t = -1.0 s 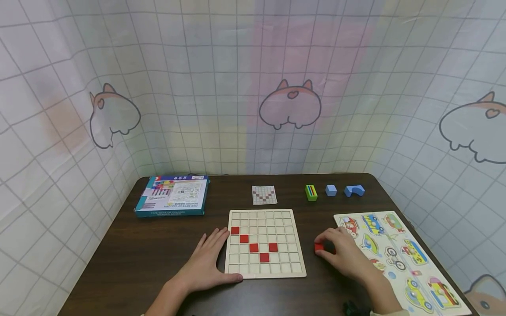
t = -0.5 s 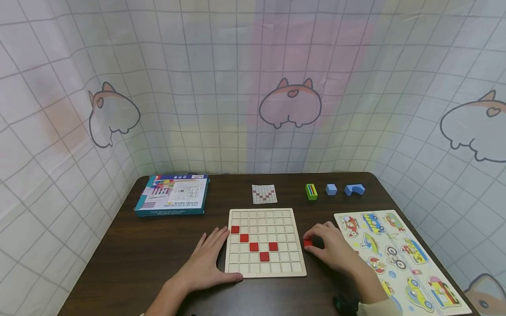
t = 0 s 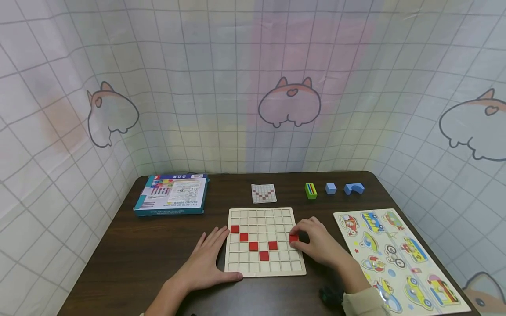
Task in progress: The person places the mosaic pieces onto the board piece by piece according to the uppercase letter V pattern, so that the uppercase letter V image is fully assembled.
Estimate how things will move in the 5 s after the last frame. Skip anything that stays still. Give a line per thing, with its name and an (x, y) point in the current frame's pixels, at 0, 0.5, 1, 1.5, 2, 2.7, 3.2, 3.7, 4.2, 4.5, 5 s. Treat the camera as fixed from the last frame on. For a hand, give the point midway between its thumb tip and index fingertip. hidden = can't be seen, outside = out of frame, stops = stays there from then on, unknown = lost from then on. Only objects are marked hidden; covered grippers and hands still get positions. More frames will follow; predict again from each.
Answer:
red square mosaic tile: (293, 238) (281, 235) stops
red square mosaic tile: hidden (340, 251) (340, 251) (340, 251) (340, 251) (340, 251) (339, 253) (333, 250) (322, 242) (314, 239) (297, 230)
right hand: (288, 237) (277, 233) (276, 234) (279, 233) (296, 238) (322, 246) (330, 250) (324, 248) (314, 240) (307, 236) (292, 228)

